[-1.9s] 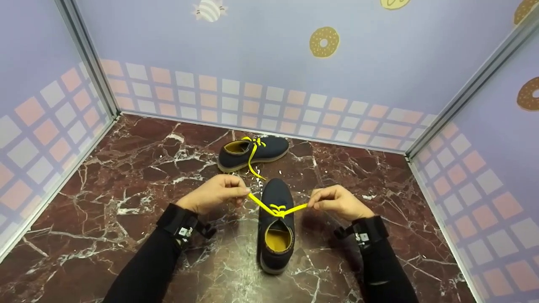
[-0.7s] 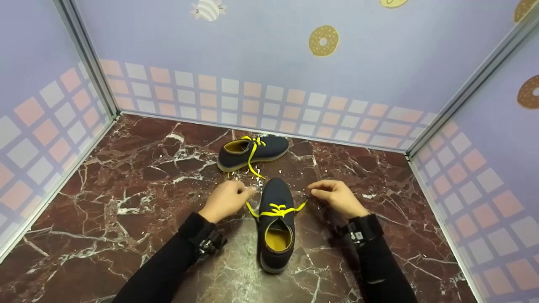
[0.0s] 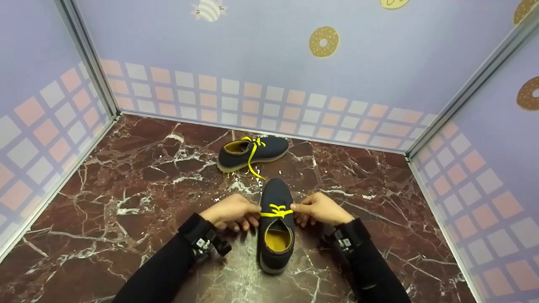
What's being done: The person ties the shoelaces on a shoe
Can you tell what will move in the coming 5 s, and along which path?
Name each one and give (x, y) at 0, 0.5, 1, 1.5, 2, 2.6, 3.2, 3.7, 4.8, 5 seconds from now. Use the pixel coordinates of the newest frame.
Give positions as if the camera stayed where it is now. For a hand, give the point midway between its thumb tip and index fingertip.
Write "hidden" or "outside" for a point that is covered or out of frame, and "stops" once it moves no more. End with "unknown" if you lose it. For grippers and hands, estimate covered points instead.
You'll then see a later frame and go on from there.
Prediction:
left hand: (258, 212) (260, 209) (256, 193) (260, 192) (264, 188) (258, 191) (254, 183) (263, 184) stops
right hand: (291, 210) (291, 208) (297, 196) (294, 194) (294, 192) (292, 194) (292, 193) (292, 193) (295, 186) (296, 183)

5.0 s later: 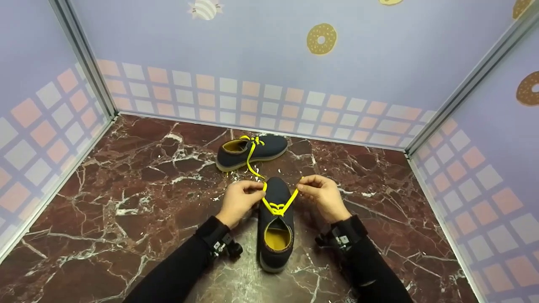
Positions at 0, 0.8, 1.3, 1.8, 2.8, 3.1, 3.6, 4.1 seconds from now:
right hand: (295, 181) (294, 174) (291, 173) (291, 171) (289, 179) (285, 188) (278, 195) (275, 196)

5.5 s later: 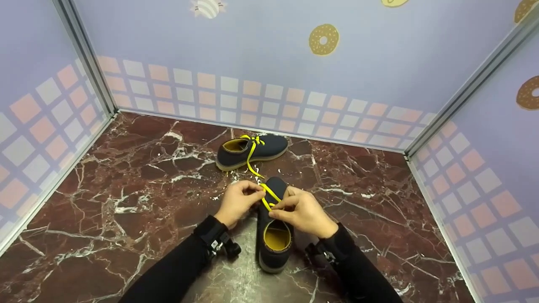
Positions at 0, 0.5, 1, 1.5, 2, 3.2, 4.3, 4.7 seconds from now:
left hand: (262, 189) (258, 186) (251, 183) (256, 191) (251, 201) (248, 222) (255, 240) (258, 237)

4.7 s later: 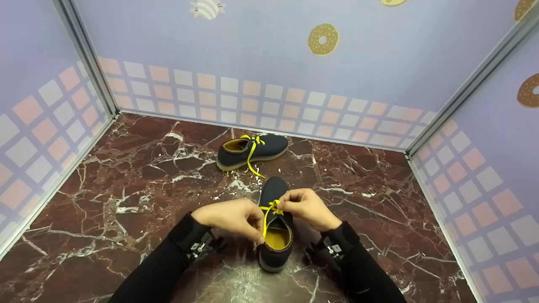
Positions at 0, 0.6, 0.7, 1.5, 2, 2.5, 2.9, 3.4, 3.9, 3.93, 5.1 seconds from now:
left hand: (258, 236) (256, 223) (257, 221) (265, 216) (272, 220) (273, 218) (275, 217) (274, 218) (275, 220) (275, 220) (267, 199)

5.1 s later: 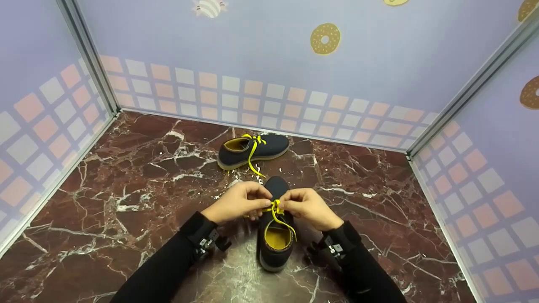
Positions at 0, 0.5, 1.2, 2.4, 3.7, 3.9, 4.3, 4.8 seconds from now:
left hand: (268, 198) (269, 199) (272, 200) (267, 209) stops
right hand: (277, 203) (277, 203) (280, 199) (279, 220) (288, 224) (291, 224) (289, 215) (290, 210)

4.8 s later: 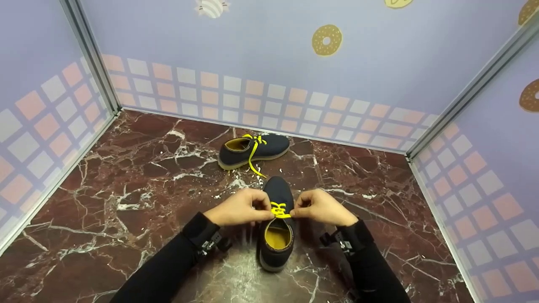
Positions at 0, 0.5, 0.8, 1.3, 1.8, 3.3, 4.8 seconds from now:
right hand: (290, 211) (286, 213) (284, 215) (283, 218) (286, 211) (279, 203) (279, 204)

